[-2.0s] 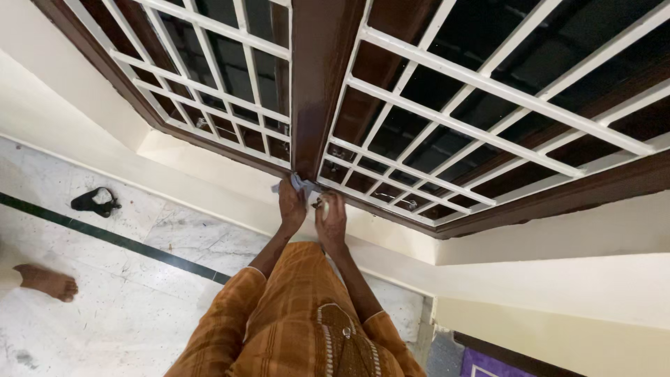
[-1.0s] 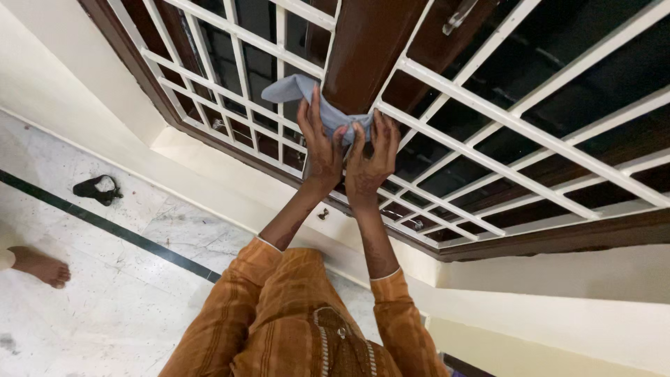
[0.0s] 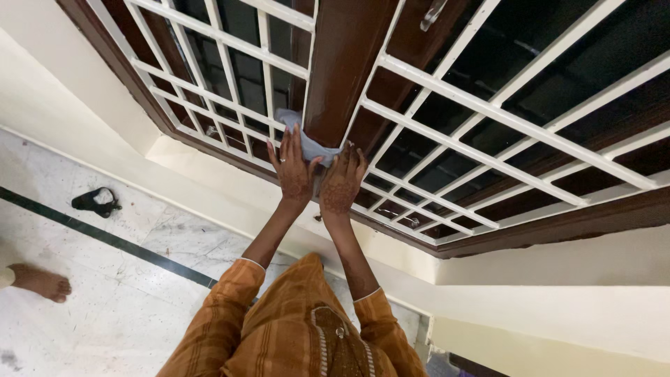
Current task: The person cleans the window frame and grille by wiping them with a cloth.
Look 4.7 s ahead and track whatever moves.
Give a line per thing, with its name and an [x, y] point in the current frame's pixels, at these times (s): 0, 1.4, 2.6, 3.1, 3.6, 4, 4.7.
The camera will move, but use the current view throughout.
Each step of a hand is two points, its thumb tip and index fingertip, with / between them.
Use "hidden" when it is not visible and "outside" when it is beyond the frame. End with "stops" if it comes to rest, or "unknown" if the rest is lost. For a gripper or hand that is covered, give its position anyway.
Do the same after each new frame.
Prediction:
light blue-grey cloth: [310, 145] [309, 162] [316, 156] [322, 145] [335, 126] [324, 145] [323, 157]
left hand: [325, 156]/[294, 126] [283, 150]/[294, 137] [291, 141]/[297, 129] [303, 121]/[304, 104] [321, 107]/[300, 76] [317, 133]/[294, 99] [318, 155]/[293, 123]
right hand: [335, 160]/[345, 144] [337, 165]/[344, 153] [336, 162]/[348, 145] [342, 150]/[349, 136] [344, 129]/[363, 109] [334, 147]/[347, 125] [329, 163]/[341, 147]

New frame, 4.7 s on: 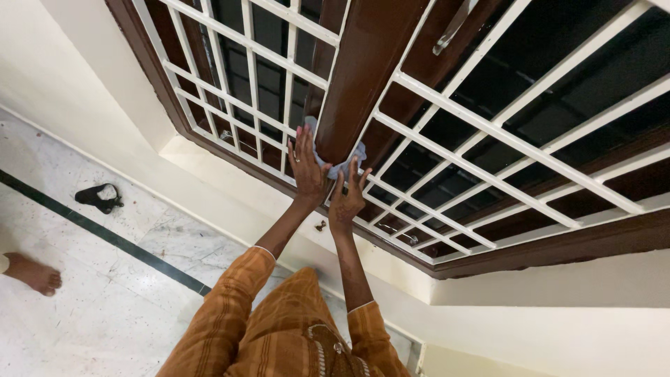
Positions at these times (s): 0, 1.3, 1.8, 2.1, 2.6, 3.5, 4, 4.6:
light blue-grey cloth: [335, 168] [324, 148] [313, 149] [305, 158] [298, 168] [299, 190] [314, 189] [312, 184]
left hand: [331, 165]/[309, 132] [349, 151]/[303, 124] [340, 159]/[297, 132] [327, 172]/[296, 150] [321, 184]/[292, 164] [311, 196]/[286, 181] [321, 186]/[287, 164] [324, 183]/[293, 163]
right hand: [340, 174]/[353, 159] [346, 175]/[351, 163] [344, 174]/[347, 168] [344, 177]/[345, 173] stops

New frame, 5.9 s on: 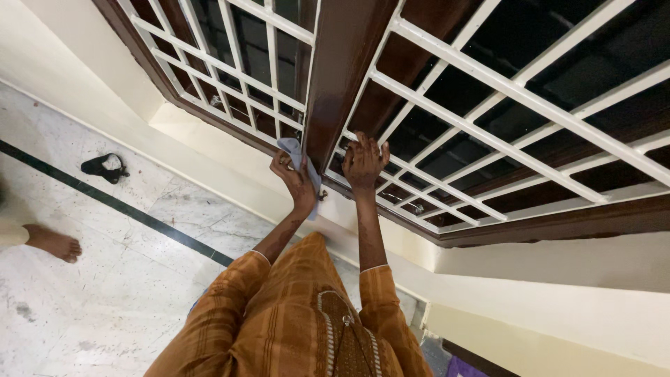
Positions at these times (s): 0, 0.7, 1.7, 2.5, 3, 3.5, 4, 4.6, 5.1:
light blue-grey cloth: [299, 159] [302, 135] [302, 171] [291, 145] [294, 128] [290, 106] [289, 131] [290, 159] [319, 198]
left hand: [303, 161]/[284, 150] [295, 132]/[297, 120] [294, 159]/[292, 158] [302, 143]/[289, 140] [304, 138]/[301, 131] [309, 121]/[305, 114] [296, 152]/[302, 140] [300, 173]/[301, 163] [303, 184]/[303, 179]
right hand: [355, 145]/[353, 144] [353, 146]/[353, 143] [354, 146]/[353, 148] [357, 146]/[356, 146] [355, 146]/[356, 148] [357, 147]/[355, 148] [354, 146]/[356, 147] [354, 145]/[356, 149] [344, 197]/[348, 191]

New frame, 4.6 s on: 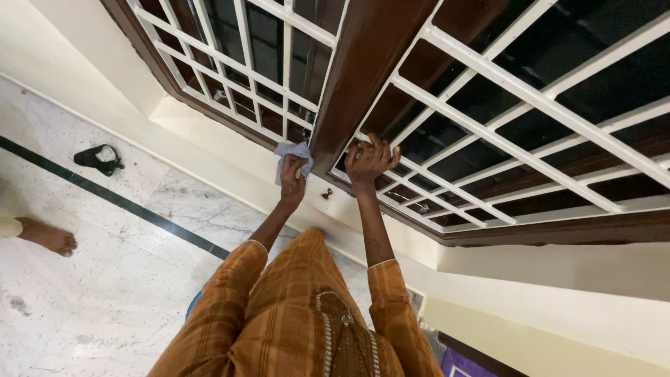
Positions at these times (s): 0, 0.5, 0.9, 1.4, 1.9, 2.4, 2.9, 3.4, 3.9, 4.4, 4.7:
light blue-grey cloth: [294, 156] [323, 196] [322, 217] [333, 208] [346, 180] [358, 194] [356, 190] [356, 190] [432, 237] [358, 192] [350, 191]
left hand: [304, 171]/[306, 160] [306, 181]/[306, 176] [313, 210]/[316, 197] [298, 188]/[301, 192] [334, 189]/[330, 172] [346, 193]/[347, 186] [346, 191]/[343, 181] [335, 196]/[335, 178] [395, 232]/[411, 228] [333, 192]/[344, 185] [319, 194]/[333, 183]
right hand: [360, 143]/[362, 147] [349, 196]/[353, 190] [339, 216]/[336, 209] [355, 223]/[359, 222] [344, 198]/[347, 181] [381, 231]/[387, 215] [340, 211]/[346, 203] [367, 205]/[368, 200] [439, 248]/[441, 245] [370, 210]/[373, 205] [360, 205]/[362, 202]

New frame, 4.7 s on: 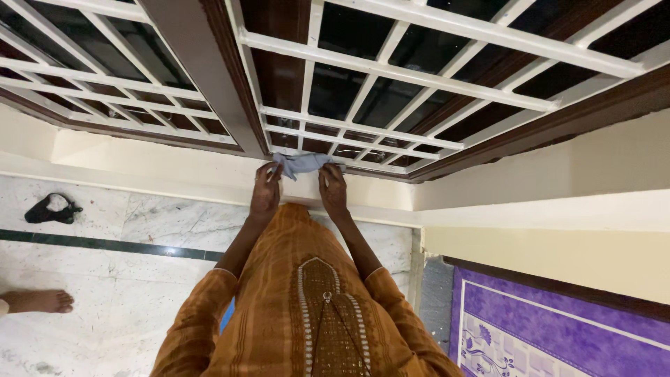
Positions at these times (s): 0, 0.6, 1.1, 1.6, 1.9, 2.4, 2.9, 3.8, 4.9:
light blue-grey cloth: [303, 163] [387, 186] [327, 171] [295, 189] [357, 172] [313, 99] [310, 93] [369, 111] [367, 110]
left hand: [272, 179]/[281, 163] [342, 189]/[354, 176] [317, 136]/[309, 106] [320, 136]/[311, 110] [318, 131]/[309, 110] [310, 132]/[308, 114] stops
right hand: [320, 172]/[320, 169] [403, 186]/[410, 179] [314, 180]/[336, 166] [304, 184]/[306, 175] [382, 159]/[381, 150] [310, 113]/[310, 101] [321, 107]/[321, 87] [360, 110]/[388, 100] [359, 109]/[385, 99]

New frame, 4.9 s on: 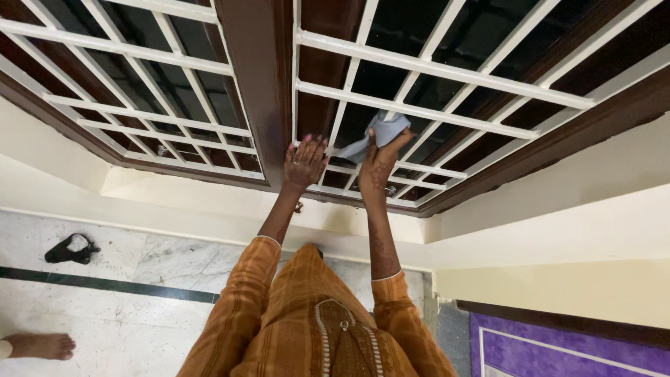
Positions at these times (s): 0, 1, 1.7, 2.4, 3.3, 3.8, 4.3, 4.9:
light blue-grey cloth: [381, 134] [419, 142] [475, 139] [461, 178] [421, 167] [405, 173] [388, 156] [351, 161]
right hand: [374, 133]/[397, 125] [426, 139]/[442, 129] [481, 148]/[507, 148] [458, 190]/[475, 181] [412, 187]/[424, 162] [392, 195]/[407, 173] [374, 169]/[387, 151] [345, 181]/[348, 150]

